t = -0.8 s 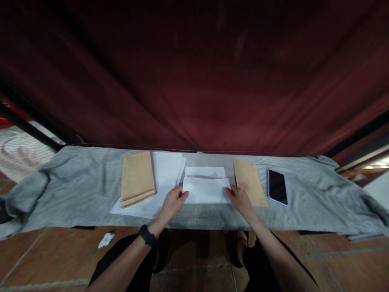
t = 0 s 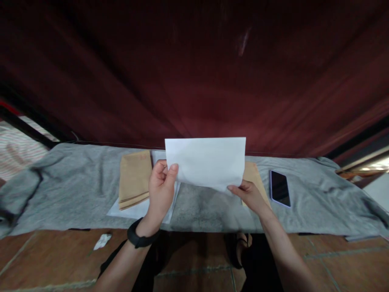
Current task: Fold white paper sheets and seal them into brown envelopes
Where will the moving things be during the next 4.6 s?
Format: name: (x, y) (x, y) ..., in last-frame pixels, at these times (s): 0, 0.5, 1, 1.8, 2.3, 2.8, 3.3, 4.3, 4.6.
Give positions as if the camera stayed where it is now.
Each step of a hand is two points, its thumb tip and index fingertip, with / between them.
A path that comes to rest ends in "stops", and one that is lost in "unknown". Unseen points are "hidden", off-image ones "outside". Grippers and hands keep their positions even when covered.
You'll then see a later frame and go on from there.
white paper sheet: (205, 163) (212, 188) (207, 193) (208, 192) (208, 186) (209, 187) (209, 183) (208, 180) (209, 180)
left hand: (176, 165)/(175, 166) (196, 188)/(192, 177) (187, 196)/(188, 186) (203, 234)/(207, 204) (192, 208)/(194, 211) (190, 192)/(186, 198) (189, 185)/(187, 188) (189, 178)/(189, 181) (190, 178)/(188, 178)
right hand: (232, 188)/(228, 185) (226, 186)/(226, 188) (220, 207)/(216, 193) (235, 233)/(222, 208) (234, 212)/(229, 212) (229, 192)/(231, 198) (228, 187)/(231, 191) (227, 176)/(231, 179) (227, 176)/(231, 175)

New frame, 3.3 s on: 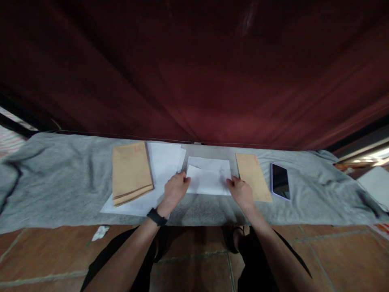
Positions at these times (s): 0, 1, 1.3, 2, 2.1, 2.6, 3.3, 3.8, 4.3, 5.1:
left hand: (188, 179)/(186, 182) (188, 172)/(187, 175) (188, 172)/(187, 172) (189, 172)/(187, 170) (189, 172)/(187, 170) (214, 179)/(211, 167) (206, 180)/(201, 167) (202, 180)/(201, 168) (206, 174)/(204, 163) (200, 170)/(194, 160)
right hand: (229, 181)/(231, 185) (227, 170)/(231, 173) (228, 169)/(232, 169) (208, 178)/(209, 167) (209, 178)/(209, 167) (212, 180)/(209, 169) (221, 176)/(226, 167) (204, 172)/(205, 163) (215, 170)/(218, 161) (218, 172)/(223, 162)

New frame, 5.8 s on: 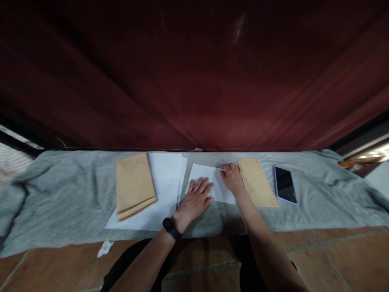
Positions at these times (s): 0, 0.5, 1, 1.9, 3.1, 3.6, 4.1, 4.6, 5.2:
white paper sheet: (215, 184) (215, 191) (216, 185) (216, 192) (214, 188) (216, 188) (217, 186) (216, 184) (216, 183)
left hand: (211, 199)/(213, 185) (200, 191)/(204, 180) (217, 220)/(221, 198) (209, 223)/(216, 204) (206, 208)/(211, 202) (207, 202)/(206, 202) (202, 189)/(200, 197) (200, 186)/(200, 190) (201, 182)/(200, 185)
right hand: (223, 172)/(222, 167) (228, 183)/(228, 186) unknown

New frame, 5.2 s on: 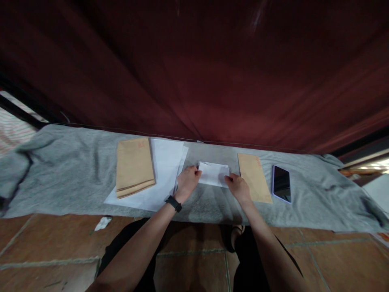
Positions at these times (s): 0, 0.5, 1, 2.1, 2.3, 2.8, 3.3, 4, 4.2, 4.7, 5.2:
white paper sheet: (214, 174) (214, 175) (216, 176) (212, 187) (211, 187) (211, 188) (213, 187) (212, 169) (207, 165) (215, 177) (207, 179)
left hand: (199, 172)/(198, 174) (199, 172)/(198, 174) (201, 183)/(204, 180) (208, 215)/(217, 201) (209, 215)/(217, 201) (209, 217)/(218, 206) (210, 214)/(219, 206) (195, 179)/(198, 183) (191, 170)/(195, 170) (195, 182)/(192, 186) (188, 182)/(187, 171)
right hand: (227, 178)/(227, 181) (227, 178)/(227, 181) (228, 186)/(224, 184) (208, 172)/(208, 162) (207, 175)/(206, 164) (210, 172)/(210, 162) (208, 185)/(204, 173) (231, 174)/(225, 167) (232, 171)/(231, 167) (235, 164)/(235, 165) (209, 182)/(208, 170)

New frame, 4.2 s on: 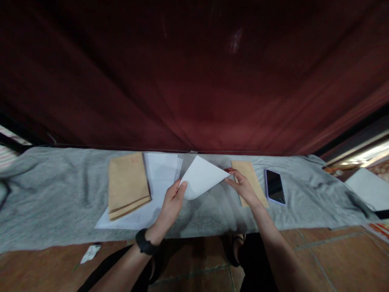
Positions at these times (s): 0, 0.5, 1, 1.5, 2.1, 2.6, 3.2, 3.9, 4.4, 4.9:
white paper sheet: (203, 176) (211, 187) (204, 190) (205, 190) (206, 190) (205, 189) (206, 189) (207, 190) (211, 180) (210, 187)
left hand: (187, 183)/(191, 182) (192, 194)/(190, 199) (185, 195)/(183, 184) (212, 193)/(208, 178) (201, 188)/(194, 176) (205, 192)/(206, 179) (198, 190)/(193, 177) (205, 197)/(201, 182) (202, 189)/(197, 173) (195, 181)/(199, 174)
right hand: (227, 180)/(226, 175) (230, 172)/(229, 173) (206, 193)/(204, 181) (209, 195)/(204, 182) (215, 189)/(217, 178) (204, 189)/(204, 178) (214, 188)/(218, 176) (225, 186)/(227, 179) (231, 175)/(229, 177) (216, 207)/(210, 207)

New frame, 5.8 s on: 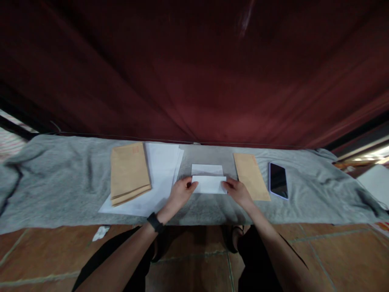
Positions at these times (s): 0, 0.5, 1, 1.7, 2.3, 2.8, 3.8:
left hand: (197, 182)/(194, 189) (195, 175)/(192, 179) (194, 174)/(193, 181) (194, 174)/(193, 177) (193, 173)/(192, 176) (212, 180)/(210, 169) (201, 181)/(199, 169)
right hand: (223, 183)/(223, 190) (221, 177)/(223, 182) (220, 173)/(223, 178) (222, 171)/(225, 171) (204, 180)/(206, 169) (208, 183)/(206, 170) (205, 180)/(206, 168)

